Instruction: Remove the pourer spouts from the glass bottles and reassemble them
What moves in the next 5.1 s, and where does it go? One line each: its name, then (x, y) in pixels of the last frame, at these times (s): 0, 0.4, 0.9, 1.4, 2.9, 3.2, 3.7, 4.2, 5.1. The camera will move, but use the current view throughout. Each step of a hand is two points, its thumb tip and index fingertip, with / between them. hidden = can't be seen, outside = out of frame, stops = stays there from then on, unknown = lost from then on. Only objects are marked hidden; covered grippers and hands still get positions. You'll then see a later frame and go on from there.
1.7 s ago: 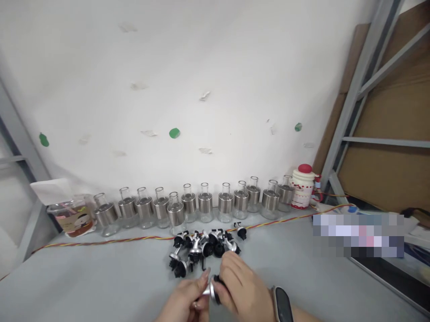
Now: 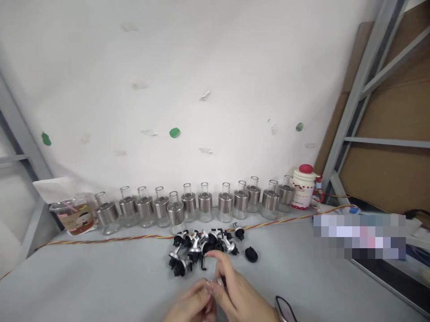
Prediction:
silver pourer spout: (206, 276) (208, 284) (206, 280) (219, 285) (215, 267) (227, 259) (244, 247) (258, 237) (258, 237)
small black pourer lever: hidden hidden hidden (207, 277) hidden hidden (199, 269) (193, 270) (193, 270)
silver pourer spout: (236, 229) (236, 229) (236, 229) (236, 229) (236, 229) (236, 229) (233, 228) (210, 255) (203, 272)
black rubber stopper: (240, 233) (240, 233) (240, 233) (240, 233) (240, 233) (240, 233) (237, 233) (217, 261) (206, 284)
left hand: (210, 285)/(207, 299) (214, 288)/(210, 303) (212, 283)/(209, 291) (211, 285)/(207, 291) (180, 260)/(182, 261) (190, 264)/(187, 268) (199, 276)/(194, 288) (204, 279)/(194, 249) (199, 277)/(201, 264)
right hand: (213, 281)/(207, 258) (205, 291)/(200, 282) (207, 270)/(213, 287) (211, 259)/(209, 278) (220, 257)/(212, 262) (250, 225)/(250, 229) (239, 230)/(242, 227) (223, 267)/(219, 250) (214, 273)/(201, 252)

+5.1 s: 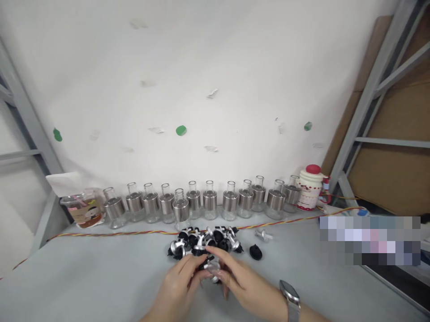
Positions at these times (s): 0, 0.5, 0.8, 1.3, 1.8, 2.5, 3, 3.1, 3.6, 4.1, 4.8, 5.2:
silver pourer spout: (213, 267) (215, 271) (214, 276) (218, 264) (219, 255) (219, 269) (221, 273) (221, 273) (215, 270) (218, 258) (215, 269) (210, 265)
black rubber stopper: (217, 277) (220, 277) (221, 282) (227, 274) (231, 260) (226, 272) (227, 272) (227, 272) (222, 270) (226, 258) (221, 270) (216, 265)
left hand: (205, 272)/(207, 260) (207, 274)/(210, 261) (207, 265)/(205, 274) (198, 255)/(198, 273) (199, 257)/(194, 249) (209, 274)/(209, 273) (213, 285)/(213, 286) (214, 284)/(214, 275) (201, 273)/(204, 266) (208, 267)/(207, 253) (212, 263)/(212, 287) (206, 251)/(202, 282)
right hand: (220, 269)/(208, 248) (216, 289)/(207, 258) (216, 291)/(211, 277) (218, 271)/(219, 274) (221, 265)/(214, 243) (218, 247)/(217, 278) (221, 254)/(228, 275) (222, 257)/(231, 274) (223, 262)/(224, 276) (224, 246)/(223, 262) (217, 255)/(215, 275) (218, 257)/(217, 273)

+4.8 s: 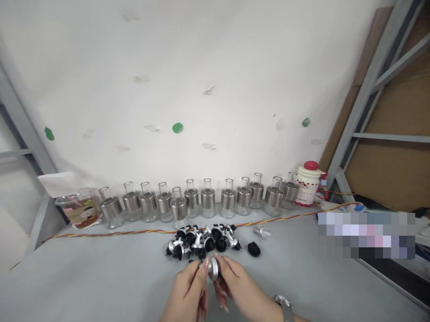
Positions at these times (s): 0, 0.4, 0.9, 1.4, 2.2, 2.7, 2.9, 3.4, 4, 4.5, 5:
silver pourer spout: (212, 268) (208, 264) (216, 274) (210, 276) (201, 280) hidden hidden hidden hidden hidden hidden
black rubber stopper: (218, 268) (214, 264) (224, 275) (247, 244) (247, 236) (246, 231) stops
silver pourer spout: (232, 241) (232, 241) (232, 241) (232, 241) (230, 234) (212, 266) (210, 264) (207, 270) (207, 275) (214, 269) (216, 273)
black rubber stopper: (237, 245) (237, 245) (237, 245) (237, 245) (236, 241) (222, 271) (219, 269) (214, 276) (212, 282) (221, 270) (223, 275)
left hand: (209, 261)/(210, 286) (204, 250)/(199, 281) (212, 264)/(212, 292) (181, 233)/(172, 257) (206, 265)/(195, 274) (205, 274)/(204, 250) (205, 272)/(204, 251) (200, 270)/(201, 256) (197, 268)/(198, 255) (213, 281)/(208, 279) (211, 272)/(210, 290)
right hand: (215, 254)/(212, 273) (215, 255)/(215, 271) (214, 254)/(222, 280) (236, 239)/(240, 250) (231, 244)/(229, 238) (217, 283)/(212, 255) (218, 268)/(217, 261) (215, 272)/(216, 269) (215, 279)/(217, 273) (217, 249)/(218, 274) (215, 250)/(216, 273)

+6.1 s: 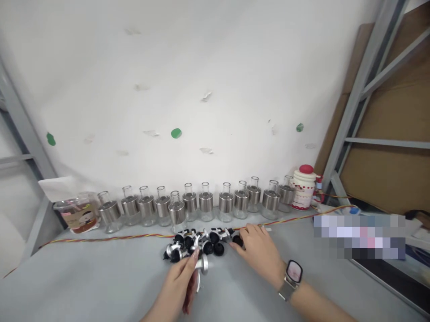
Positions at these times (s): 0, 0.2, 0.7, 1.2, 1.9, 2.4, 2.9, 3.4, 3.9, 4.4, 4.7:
silver pourer spout: (202, 265) (205, 268) (213, 279) (213, 276) (212, 270) (222, 241) (215, 253) (212, 276) (209, 287) (230, 239) hidden
left hand: (199, 252)/(198, 279) (203, 256)/(201, 285) (214, 273)/(210, 286) (211, 264)/(204, 280) (207, 257)/(197, 282) (202, 254)/(197, 283) (193, 255)/(187, 231) (203, 273)/(206, 276) (201, 275)/(205, 278) (191, 254)/(194, 252) (196, 258)/(196, 241)
right hand: (234, 239)/(240, 239) (224, 256)/(222, 242) (217, 290)/(203, 267) (217, 285)/(207, 266) (215, 280)/(210, 271) (228, 248)/(224, 236) (220, 262)/(214, 242) (217, 286)/(207, 267) (217, 297)/(211, 286) (237, 246)/(233, 241) (237, 233)/(236, 222)

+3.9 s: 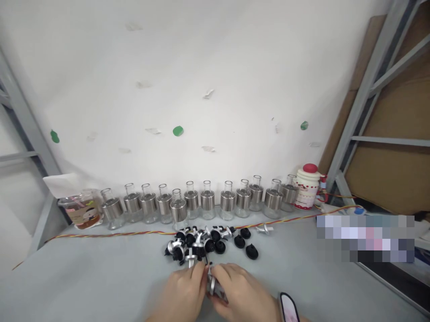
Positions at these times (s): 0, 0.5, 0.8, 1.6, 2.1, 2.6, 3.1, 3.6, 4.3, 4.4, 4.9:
silver pourer spout: (211, 284) (232, 237) hidden hidden hidden hidden (252, 240) stops
silver pourer with black stopper: (226, 233) (226, 233) (226, 233) (231, 235) (232, 235) (234, 228) (208, 266) (207, 267) (215, 285) (215, 285) (207, 303)
left hand: (203, 272)/(207, 275) (193, 251)/(195, 249) (198, 255)/(198, 238) (197, 258)/(200, 242) (198, 258)/(201, 244) (199, 258)/(199, 241) (217, 283)/(204, 244) (206, 272)/(216, 256) (217, 298)/(216, 287) (221, 304)/(216, 289) (220, 309)/(222, 309)
right hand: (218, 294)/(213, 283) (239, 244)/(235, 239) (239, 231)/(238, 220) (237, 241)/(224, 230) (240, 241)/(230, 239) (233, 230)/(230, 227) (214, 262)/(214, 260) (214, 263)/(214, 264) (218, 270)/(229, 285) (216, 269)/(229, 283) (221, 256)/(229, 269)

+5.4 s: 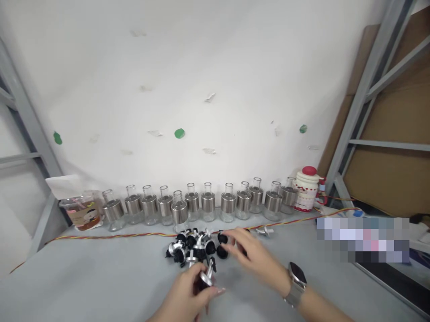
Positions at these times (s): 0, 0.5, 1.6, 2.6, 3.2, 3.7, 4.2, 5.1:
silver pourer with black stopper: (205, 279) (209, 287) (207, 275) (212, 277) (212, 275) (210, 272) (208, 270) (168, 250)
small black pourer lever: (214, 265) (220, 273) hidden (235, 256) (235, 256) (235, 256) (235, 256) hidden
left hand: (220, 285)/(212, 279) (223, 301)/(213, 297) (216, 283)/(212, 256) (210, 275)/(210, 278) (211, 271)/(211, 284) (208, 252)/(208, 272) (207, 262)/(207, 276) (165, 242)/(168, 235)
right hand: (228, 250)/(222, 239) (214, 290)/(213, 267) (239, 236)/(237, 244) (217, 255)/(219, 283) (217, 252)/(220, 284) (217, 278)/(219, 284) (212, 254)/(221, 278) (230, 244)/(219, 239)

